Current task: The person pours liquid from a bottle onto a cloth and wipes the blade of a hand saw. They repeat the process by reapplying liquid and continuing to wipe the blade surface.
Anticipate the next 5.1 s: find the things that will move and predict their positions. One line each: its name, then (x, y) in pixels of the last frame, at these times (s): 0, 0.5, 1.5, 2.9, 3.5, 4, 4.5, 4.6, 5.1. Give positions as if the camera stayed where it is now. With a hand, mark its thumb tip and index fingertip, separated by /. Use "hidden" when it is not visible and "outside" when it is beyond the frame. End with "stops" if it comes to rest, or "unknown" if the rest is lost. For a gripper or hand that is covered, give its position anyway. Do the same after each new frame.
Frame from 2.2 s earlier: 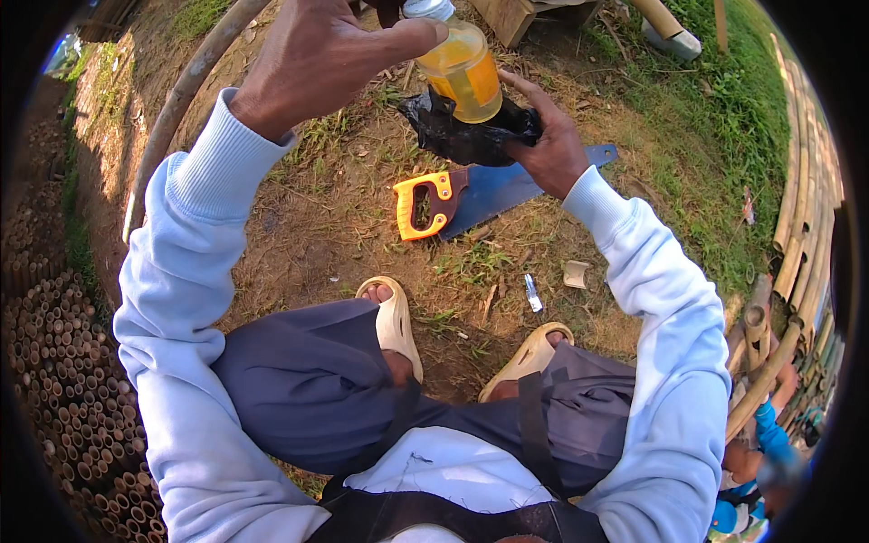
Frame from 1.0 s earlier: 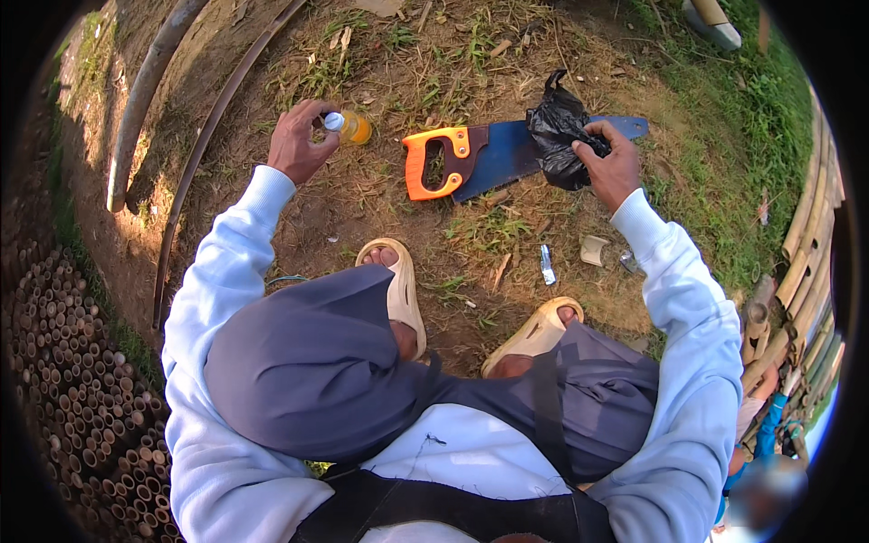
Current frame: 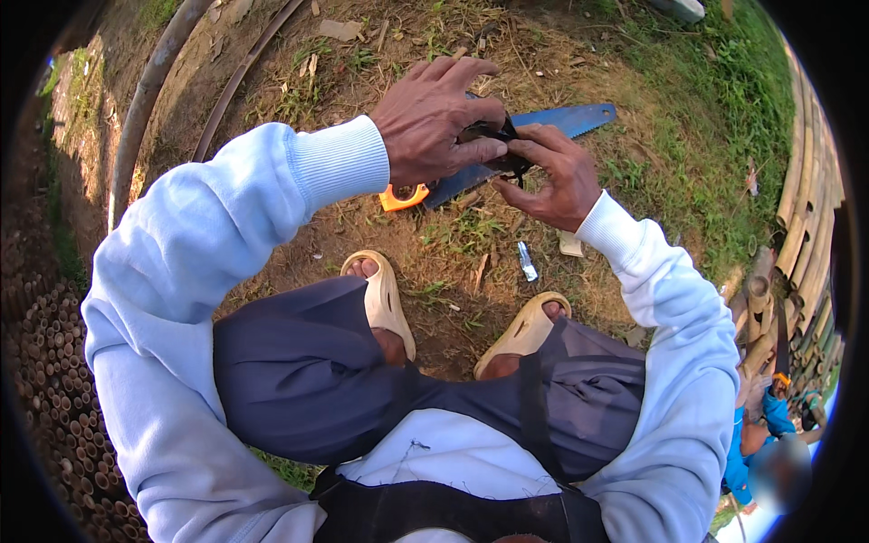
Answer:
black plastic bag: (500, 147) (518, 134) (534, 194) (518, 188) (523, 180) (556, 181) stops
hand saw with orange handle: (468, 174) (468, 174) (468, 174) (468, 174) (468, 174) (473, 154) (475, 150) (479, 147) (494, 110)
crumpled white and black cloth: hidden hidden hidden (574, 193) (561, 198) (549, 203) (592, 193) (606, 193) (635, 152)
left hand: (488, 141)/(488, 113) (485, 132)/(509, 90) (516, 207)/(572, 141) (404, 170)/(419, 154) (481, 205)/(491, 184) (385, 173)/(360, 175) (387, 174)/(362, 168) (388, 170)/(361, 165) (383, 95)/(377, 90)
right hand: (507, 171)/(507, 144) (547, 166)/(540, 142) (515, 185)/(513, 160) (570, 202)/(559, 191) (536, 204)/(537, 192) (551, 197)/(546, 186) (603, 188)/(587, 186) (617, 183)/(602, 181) (645, 162)/(637, 130)

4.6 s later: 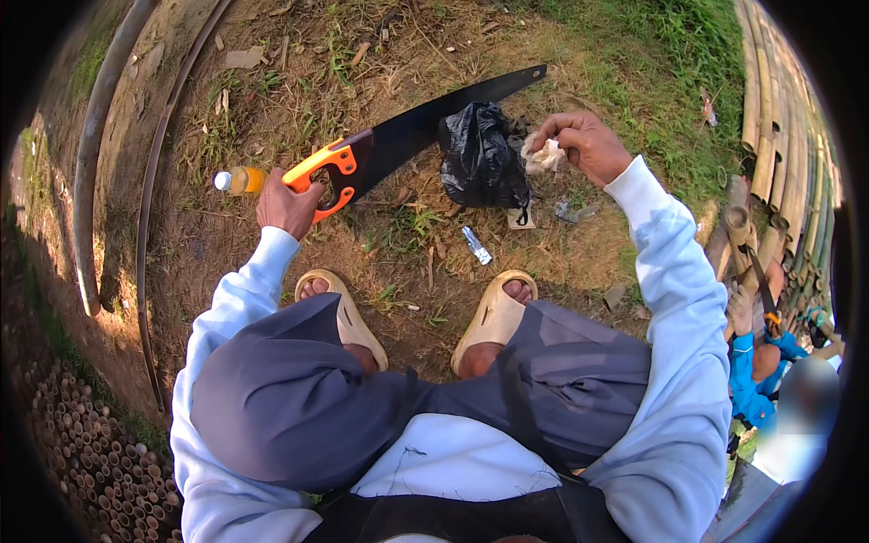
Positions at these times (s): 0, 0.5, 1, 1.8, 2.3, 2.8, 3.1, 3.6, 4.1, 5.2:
hand saw with orange handle: (399, 140) (389, 101) (363, 76) (357, 101) (369, 87) (388, 89) (420, 106) (434, 76) (425, 116) (408, 129)
crumpled white and black cloth: (542, 156) (563, 105) (591, 115) (596, 95) (599, 85) (619, 59) (483, 51) (411, 106) (518, 50) (411, 149)
left hand: (315, 185)/(290, 187) (277, 118)/(274, 114) (232, 114)/(239, 113) (232, 145)/(240, 140) (239, 134)/(249, 130) (265, 137)/(272, 138) (305, 148)/(306, 144) (310, 152)/(308, 144) (306, 162)/(309, 153) (306, 183)/(309, 180)
right hand: (551, 143)/(534, 144) (576, 113)/(561, 82) (605, 112)/(589, 102) (517, 118)/(519, 119) (601, 65)/(595, 70) (644, 25)/(626, 24) (488, 21)/(502, 28) (432, 134)/(419, 111) (521, 54)/(514, 38) (422, 153)/(426, 137)

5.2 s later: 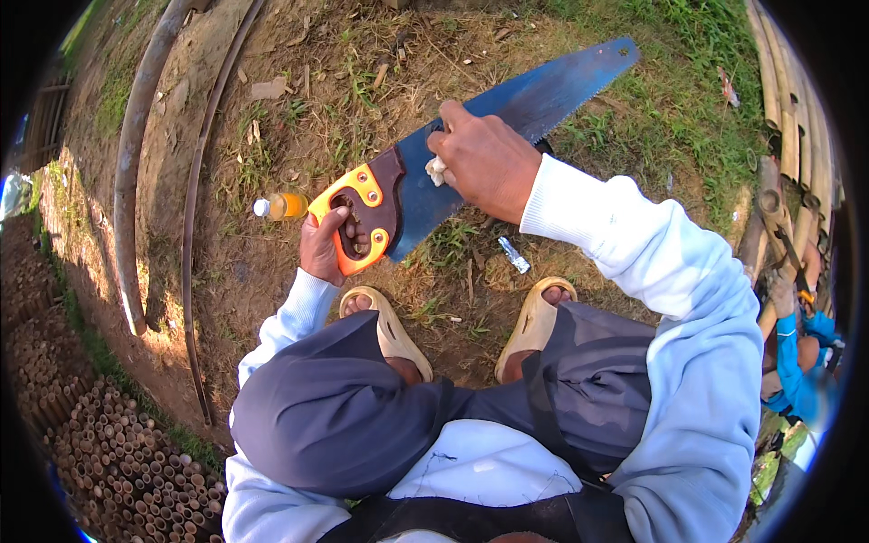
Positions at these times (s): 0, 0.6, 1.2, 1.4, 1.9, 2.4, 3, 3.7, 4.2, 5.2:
hand saw with orange handle: (434, 147) (445, 153) (439, 157) (452, 124) (436, 133) (429, 121) (428, 139) (434, 142) (422, 135) (388, 122)
crumpled white and black cloth: (437, 167) (589, 53) (433, 129) (412, 160) (402, 167) (405, 203) (539, 49) (587, 13) (531, 56) (425, 115)
left hand: (342, 206)/(345, 203) (329, 211)/(328, 206) (341, 203)/(339, 195) (339, 206)/(339, 197) (341, 197)/(339, 186) (341, 189)/(339, 181) (328, 203)/(327, 193) (327, 206)/(323, 194) (320, 204)/(319, 194) (329, 213)/(328, 208)
right hand: (449, 171)/(451, 154) (594, 51)/(598, 45) (438, 144)/(445, 133) (423, 189)/(435, 182) (423, 197)/(421, 187) (409, 205)/(421, 187) (548, 32)/(561, 37) (601, 3)/outside (544, 61)/(539, 41) (432, 131)/(421, 101)

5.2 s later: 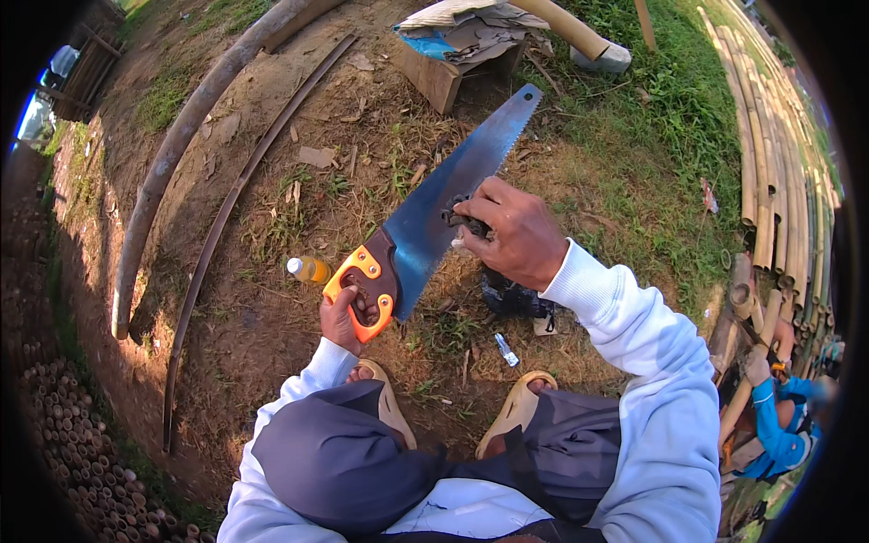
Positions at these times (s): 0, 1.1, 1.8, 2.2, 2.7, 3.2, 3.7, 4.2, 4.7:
small bottle of yellow liquid: (312, 270) (312, 270) (314, 279) (316, 275) (336, 266) (373, 258) (407, 259) stops
white bottle cap: (295, 266) (295, 266) (295, 269) (304, 261) (331, 255) (375, 245) (463, 246) (532, 249) (520, 264)
hand saw with orange handle: (428, 220) (413, 170) (404, 183) stops
crumpled white and black cloth: (466, 223) (536, 196) hidden hidden hidden (397, 247) (481, 247) (544, 249) (552, 256)
left hand: (353, 286)/(352, 281) (372, 242)/(374, 245) (333, 286)/(294, 268) (337, 275)/(310, 257) (355, 274)/(328, 248) (393, 267)/(369, 235) (420, 272)/(402, 239) stops
right hand: (469, 237)/(465, 211) (544, 188)/(534, 175) (314, 264)/(326, 251) (304, 266)/(318, 250) (342, 255)/(335, 244) (379, 253)/(376, 225) (421, 246)/(415, 235) (540, 257)/(537, 240) (542, 262)/(545, 245)

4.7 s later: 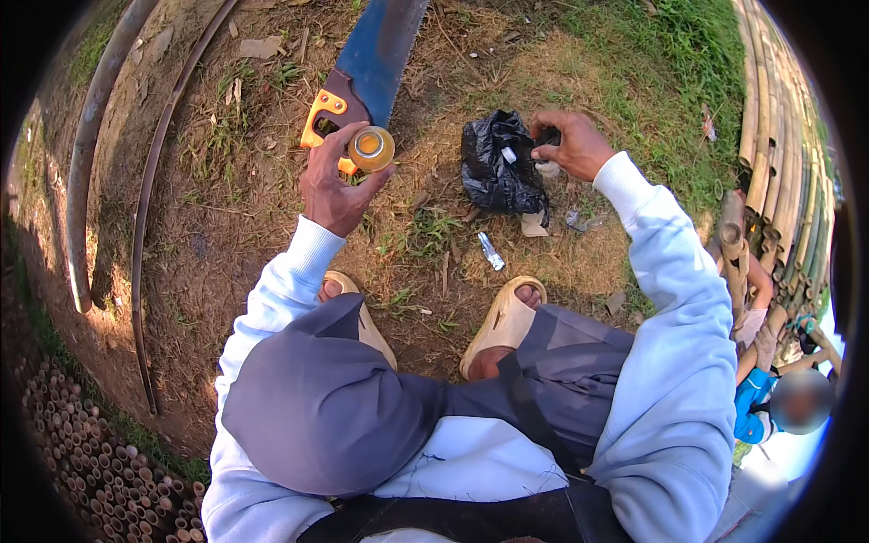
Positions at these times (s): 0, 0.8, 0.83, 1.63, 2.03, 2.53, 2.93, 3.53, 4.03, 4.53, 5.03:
small bottle of yellow liquid: (371, 148) (382, 173) (381, 174) (391, 163) (389, 166) (396, 179) (383, 271) (387, 252) (396, 256) (374, 217) (311, 194)
crumpled white and black cloth: (547, 149) (394, 145) (394, 147) (419, 109) (406, 134) (414, 145) (402, 219) (396, 199) (408, 201) (370, 193) (354, 146)
left hand: (391, 166)/(365, 126) (399, 184)/(375, 140) (398, 183)/(376, 140) (402, 184)/(382, 137) (404, 183)/(383, 137) (405, 198)/(390, 156) (397, 276)/(384, 264) (402, 263)/(388, 238) (408, 261)/(399, 246) (398, 226)/(369, 198) (338, 199)/(303, 179)
right hand: (535, 154)/(539, 136) (417, 156)/(398, 131) (416, 158)/(398, 132) (421, 103)/(414, 91) (416, 127)/(403, 108) (423, 149)/(417, 131) (405, 215)/(405, 209) (401, 196)/(397, 186) (410, 199)/(407, 192) (399, 207)/(373, 191) (367, 133)/(354, 131)

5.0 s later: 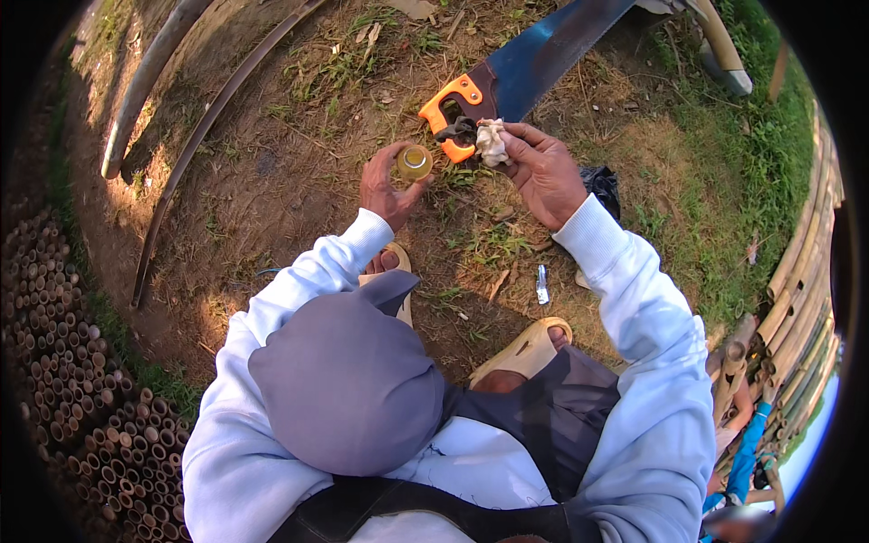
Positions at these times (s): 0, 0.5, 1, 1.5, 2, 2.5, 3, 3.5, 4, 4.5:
small bottle of yellow liquid: (413, 163) (383, 153) stops
hand saw with orange handle: (521, 71) (521, 71) (521, 71) (524, 72) (524, 75) (550, 90) (577, 143) (583, 153) (593, 152) (603, 126)
crumpled white and black cloth: (483, 140) (543, 104) (568, 19) (581, 17) (555, 41) (577, 43) (689, 50) (650, 71) (636, 80) (540, 151)
left hand: (430, 179)/(407, 145) (400, 166)/(375, 135) (455, 180)/(440, 141) (454, 134)/(433, 95) (447, 126)/(442, 105) (467, 143)/(467, 132) (447, 193)/(449, 178) (455, 190)/(457, 176) (461, 186)/(462, 174) (471, 176)/(472, 167)
right hand: (502, 135)/(489, 127) (557, 101)/(549, 90) (572, 21)/(575, 18) (582, 18)/(584, 13) (560, 49)/(560, 41) (587, 47)/(588, 32) (695, 47)/(694, 44) (656, 71)/(652, 65) (639, 97)/(639, 91) (540, 213)/(545, 203)

